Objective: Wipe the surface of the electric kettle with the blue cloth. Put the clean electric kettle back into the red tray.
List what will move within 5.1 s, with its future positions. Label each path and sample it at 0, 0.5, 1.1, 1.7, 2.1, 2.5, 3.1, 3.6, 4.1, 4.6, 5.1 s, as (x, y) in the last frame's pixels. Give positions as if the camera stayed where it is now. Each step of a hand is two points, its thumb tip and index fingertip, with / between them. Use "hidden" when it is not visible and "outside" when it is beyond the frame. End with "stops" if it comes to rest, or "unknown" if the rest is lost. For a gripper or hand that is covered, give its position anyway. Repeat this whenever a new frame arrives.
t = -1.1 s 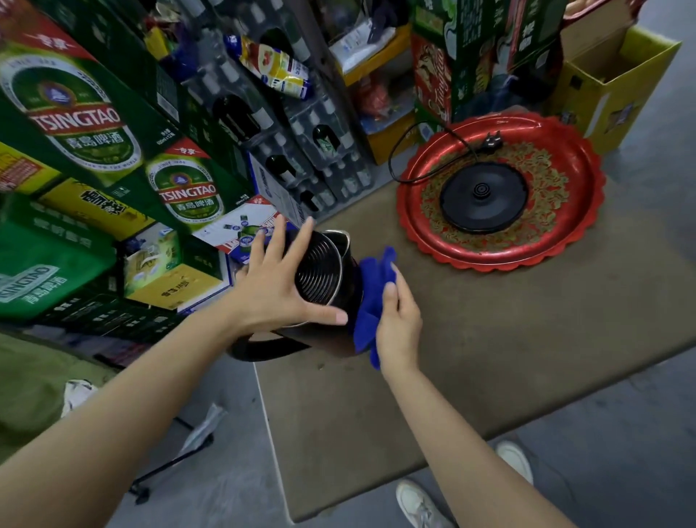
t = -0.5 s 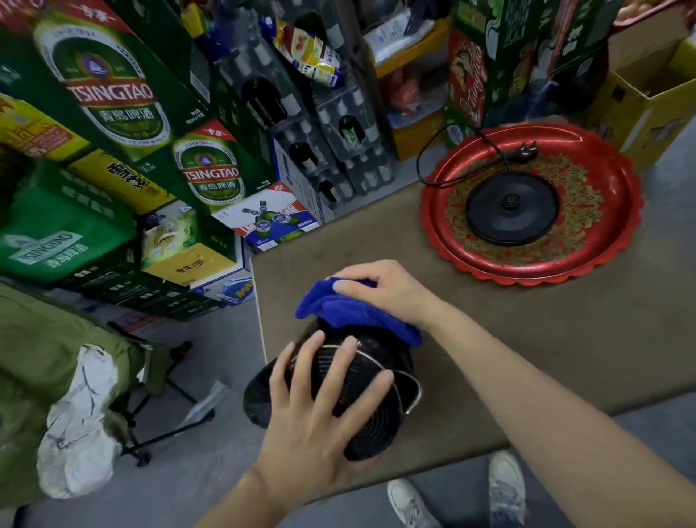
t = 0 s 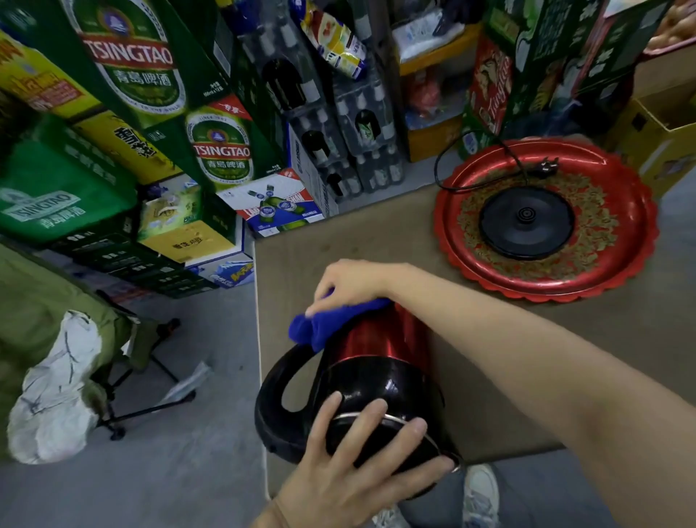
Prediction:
red and black electric kettle: (372, 386) (350, 393) (345, 291) (348, 216) (342, 230) (358, 250) (361, 280) (350, 274) (391, 248) (551, 152) (564, 152)
blue cloth: (329, 321) (342, 306) (412, 287) (352, 254) (406, 287) (391, 320) (532, 330) (548, 356) stops
left hand: (401, 454)/(434, 441) (395, 441)/(414, 398) (363, 330)/(358, 231) (386, 180)/(369, 142) (368, 182)/(352, 148) (397, 209)/(364, 151) (406, 273)/(370, 192) (306, 309)/(290, 268) (345, 267)/(323, 231) (516, 157)/(501, 116) (543, 160)/(519, 125)
right hand: (305, 313)/(322, 317) (354, 328)/(341, 308) (408, 288)/(414, 276) (347, 285)/(338, 260) (391, 295)/(409, 283) (368, 312)/(407, 319) (527, 375)/(534, 344) (412, 352)/(447, 314) (390, 279)/(462, 242) (558, 176)/(640, 126) (574, 174)/(655, 119)

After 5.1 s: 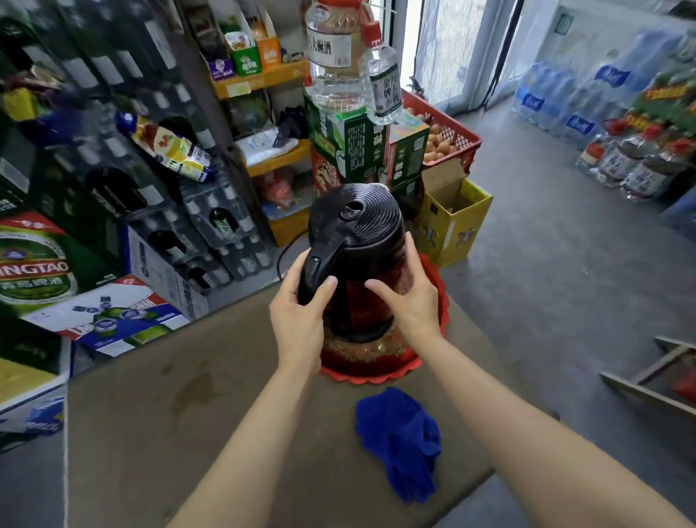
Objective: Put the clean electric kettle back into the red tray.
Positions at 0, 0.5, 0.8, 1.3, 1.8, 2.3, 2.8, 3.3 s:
red and black electric kettle: (358, 259) (359, 261) (361, 263) (357, 268) (357, 265) (358, 262) (201, 322) (129, 372)
round red tray: (375, 324) (375, 324) (375, 324) (375, 324) (364, 315) (362, 318) (227, 374) (162, 419)
left hand: (334, 275)/(312, 247) (351, 287)/(323, 252) (349, 298)/(321, 262) (346, 305)/(322, 272) (285, 307)/(273, 298) (282, 311)/(273, 311) (132, 417)/(123, 419) (70, 481)/(42, 481)
right hand: (366, 278)/(408, 232) (359, 292)/(403, 240) (362, 296)/(401, 251) (357, 305)/(394, 259) (417, 317)/(448, 293) (428, 314)/(440, 298) (297, 328)/(305, 304) (237, 358)/(244, 332)

